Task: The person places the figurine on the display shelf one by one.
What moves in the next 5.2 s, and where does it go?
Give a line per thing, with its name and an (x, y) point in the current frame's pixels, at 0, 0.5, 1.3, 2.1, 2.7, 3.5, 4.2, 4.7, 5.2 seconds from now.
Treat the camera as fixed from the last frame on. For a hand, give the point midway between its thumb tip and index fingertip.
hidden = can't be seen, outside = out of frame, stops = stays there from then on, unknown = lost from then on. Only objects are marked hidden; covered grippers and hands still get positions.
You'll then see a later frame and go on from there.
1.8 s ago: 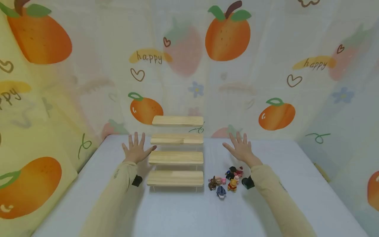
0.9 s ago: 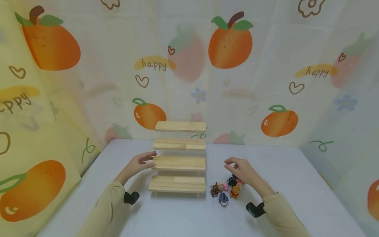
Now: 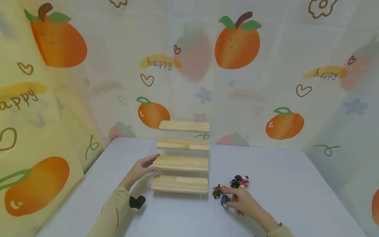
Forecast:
blue donkey figurine: (225, 200) (225, 200) (227, 188) (209, 145) (193, 128) (175, 124) (169, 123) stops
right hand: (219, 197) (219, 198) (222, 185) (207, 142) (192, 125) (172, 121) (166, 120) (176, 113) (190, 116)

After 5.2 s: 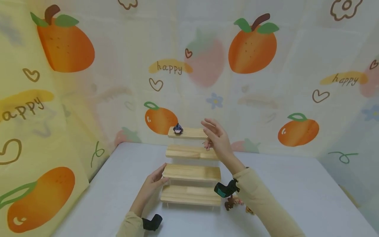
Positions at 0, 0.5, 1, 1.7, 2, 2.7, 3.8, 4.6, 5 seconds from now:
brown kangaroo figurine: (229, 204) (229, 204) (229, 204) (229, 204) (231, 202) (233, 202) (231, 176) (219, 150) (208, 137)
right hand: (202, 123) (246, 140) (239, 171) (228, 196) (227, 198) (225, 200) (228, 173) (216, 146) (205, 133)

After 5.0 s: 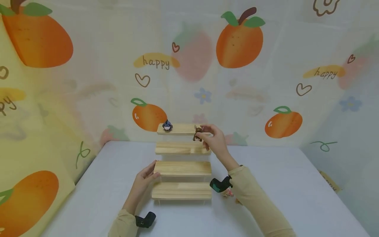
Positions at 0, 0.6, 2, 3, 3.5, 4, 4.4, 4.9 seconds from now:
brown kangaroo figurine: (198, 134) (190, 129) (180, 125) stops
right hand: (194, 129) (187, 124) (178, 120) (197, 110) (213, 133) (219, 167) (221, 177) (219, 187)

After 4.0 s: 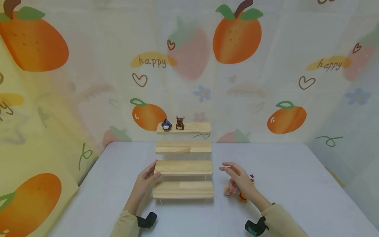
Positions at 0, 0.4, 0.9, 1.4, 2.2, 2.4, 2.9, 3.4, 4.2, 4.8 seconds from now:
small tan animal figurine: (227, 191) (227, 191) (227, 191) (226, 190) (221, 180) (221, 175) (218, 158) (210, 141) (193, 124) (190, 124)
right hand: (219, 165) (222, 175) (221, 186) (220, 187) (218, 178) (218, 171) (216, 152) (208, 136) (191, 121) (187, 121)

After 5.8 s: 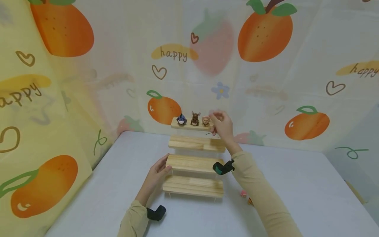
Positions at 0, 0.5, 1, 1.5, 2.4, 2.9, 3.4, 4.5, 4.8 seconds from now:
right hand: (207, 113) (217, 111) (240, 120) (249, 131) (254, 154) (259, 170) (255, 185) (251, 196) (251, 196)

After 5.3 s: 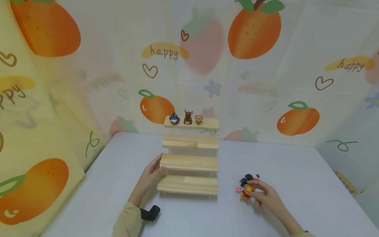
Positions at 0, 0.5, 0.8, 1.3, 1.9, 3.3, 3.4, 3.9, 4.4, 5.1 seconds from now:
yellow bear figurine in red shirt: (246, 192) (244, 185) (240, 180) (237, 167) (231, 149) (213, 120) stops
right hand: (244, 187) (242, 180) (238, 174) (235, 160) (229, 144) (210, 116) (209, 115) (207, 115) (211, 116) (225, 140)

